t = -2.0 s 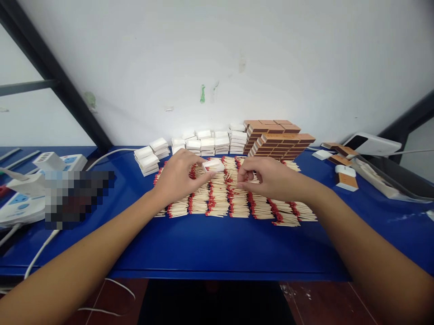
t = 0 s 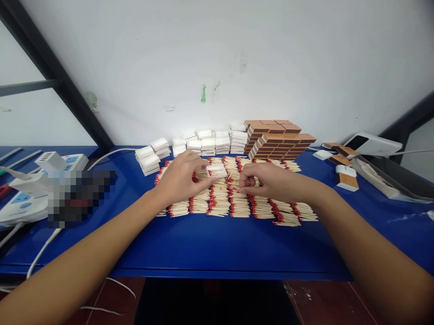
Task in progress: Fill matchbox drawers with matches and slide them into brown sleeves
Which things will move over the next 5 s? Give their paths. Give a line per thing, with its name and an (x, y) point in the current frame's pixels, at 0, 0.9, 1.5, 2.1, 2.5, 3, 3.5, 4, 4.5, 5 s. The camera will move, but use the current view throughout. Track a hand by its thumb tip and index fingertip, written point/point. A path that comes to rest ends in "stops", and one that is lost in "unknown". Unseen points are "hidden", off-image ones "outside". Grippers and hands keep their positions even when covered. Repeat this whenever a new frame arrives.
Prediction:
white matchbox drawer: (216, 171) (217, 172) (220, 181) (215, 169) (216, 170) (216, 169) (216, 170) (216, 169) (216, 169) (218, 176)
left hand: (217, 178)/(210, 170) (219, 179)/(211, 171) (226, 189)/(220, 181) (218, 177)/(210, 168) (218, 178)/(210, 169) (217, 177)/(210, 169) (217, 178)/(211, 169) (218, 178)/(210, 168) (216, 177)/(209, 168) (225, 184)/(216, 176)
right hand: (240, 191)/(245, 192) (237, 177)/(245, 182) (226, 181)/(228, 183) (237, 176)/(241, 179) (235, 178)/(240, 181) (234, 172)/(228, 175) (235, 170)/(236, 177) (234, 171)/(234, 176) (235, 169)/(236, 175) (228, 173)/(227, 179)

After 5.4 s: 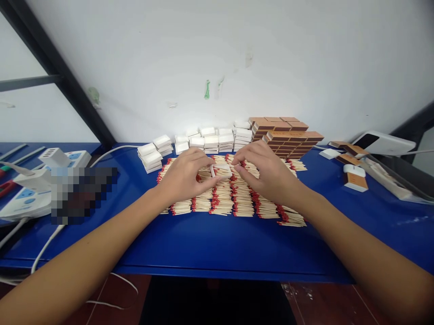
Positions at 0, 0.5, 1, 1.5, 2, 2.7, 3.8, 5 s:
white matchbox drawer: (221, 171) (204, 152) (206, 151) (206, 151) (213, 162) (218, 168) (219, 166) (205, 148)
left hand: (225, 179)/(216, 169) (206, 154)/(199, 150) (206, 155)/(199, 151) (204, 155)/(198, 151) (214, 167)/(209, 158) (222, 175)/(217, 165) (222, 174)/(215, 165) (204, 152)/(199, 150)
right hand: (238, 168)/(233, 170) (211, 180)/(213, 181) (209, 180)/(211, 181) (210, 181)/(213, 183) (225, 163)/(226, 166) (227, 167)/(226, 171) (229, 164)/(227, 169) (218, 178)/(207, 182)

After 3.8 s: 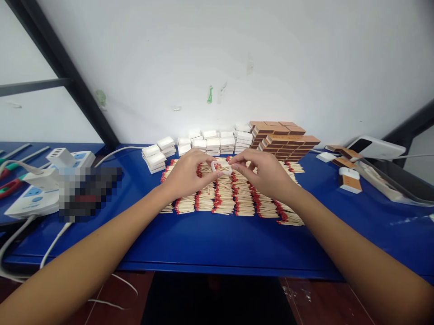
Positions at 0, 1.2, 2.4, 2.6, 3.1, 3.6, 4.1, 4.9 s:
white matchbox drawer: (222, 167) (209, 149) (209, 153) (209, 154) (209, 153) (210, 154) (212, 156) (215, 160)
left hand: (225, 174)/(218, 166) (208, 153)/(203, 151) (211, 157)/(205, 156) (210, 157)/(205, 155) (211, 157)/(205, 154) (212, 158)/(206, 154) (215, 162)/(210, 153) (216, 162)/(210, 160)
right hand: (232, 165)/(230, 169) (221, 178)/(210, 182) (222, 172)/(221, 172) (218, 176)/(222, 178) (211, 187)/(214, 187) (218, 188)/(219, 189) (225, 172)/(228, 176) (230, 168)/(228, 170)

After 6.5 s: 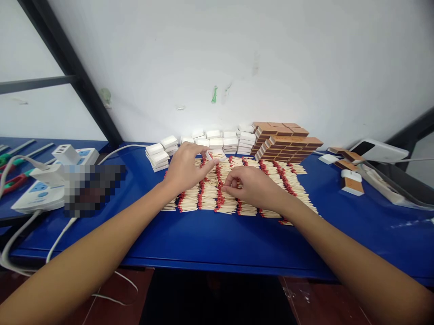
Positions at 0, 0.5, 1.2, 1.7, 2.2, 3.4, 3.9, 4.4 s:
white matchbox drawer: (216, 156) (218, 158) (228, 170) (229, 172) (229, 172) (229, 169) (220, 159) (221, 161)
left hand: (218, 159)/(212, 153) (220, 163)/(215, 154) (233, 177)/(228, 170) (234, 178)/(230, 169) (235, 179)/(229, 169) (231, 174)/(226, 167) (221, 164)/(217, 158) (221, 165)/(217, 158)
right hand: (224, 188)/(230, 192) (233, 174)/(237, 179) (232, 169)/(233, 170) (233, 168)/(237, 171) (233, 170)/(236, 174) (238, 163)/(241, 169) (234, 177)/(238, 181) (231, 184)/(233, 188)

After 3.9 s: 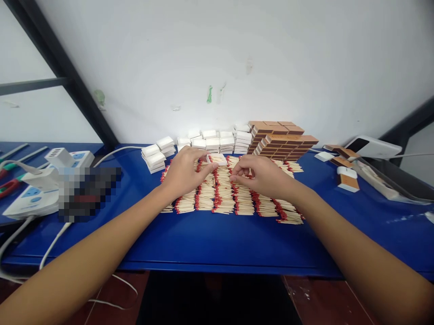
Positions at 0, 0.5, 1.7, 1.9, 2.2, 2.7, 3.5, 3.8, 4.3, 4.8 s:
white matchbox drawer: (217, 160) (218, 161) (223, 168) (217, 160) (216, 159) (216, 160) (217, 163) (223, 174) (222, 168) (219, 164)
left hand: (218, 164)/(213, 159) (218, 165)/(214, 159) (228, 175)/(221, 169) (217, 165)/(212, 163) (215, 163)/(210, 161) (216, 164)/(211, 159) (219, 168)/(213, 161) (228, 180)/(222, 175) (225, 174)/(219, 167) (221, 170)/(216, 163)
right hand: (231, 177)/(235, 181) (228, 184)/(231, 188) (233, 166)/(234, 171) (233, 170)/(234, 174) (227, 183)/(229, 188) (224, 186)/(227, 189) (228, 172)/(231, 175) (228, 170)/(230, 173) (231, 166)/(231, 168) (231, 169)/(235, 173)

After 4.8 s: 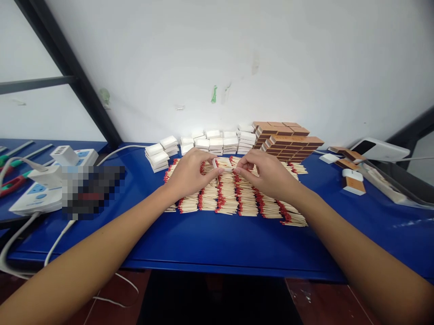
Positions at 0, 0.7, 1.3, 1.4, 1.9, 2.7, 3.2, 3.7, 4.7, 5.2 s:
white matchbox drawer: (222, 163) (217, 157) (217, 157) (218, 157) (216, 156) (227, 169) (228, 171) (228, 172) (222, 161) (222, 161)
left hand: (224, 170)/(220, 163) (216, 161)/(213, 157) (217, 162)/(212, 159) (218, 162)/(213, 157) (217, 162)/(212, 156) (231, 177)/(225, 165) (234, 178)/(228, 170) (234, 179)/(229, 169) (222, 166)/(218, 161) (222, 166)/(218, 160)
right hand: (235, 169)/(239, 173) (230, 177)/(233, 181) (228, 181)/(232, 185) (228, 181)/(232, 185) (232, 176)/(236, 179) (234, 171)/(237, 172) (233, 171)/(236, 174) (233, 171)/(237, 175) (243, 183)/(249, 185) (244, 184)/(250, 187)

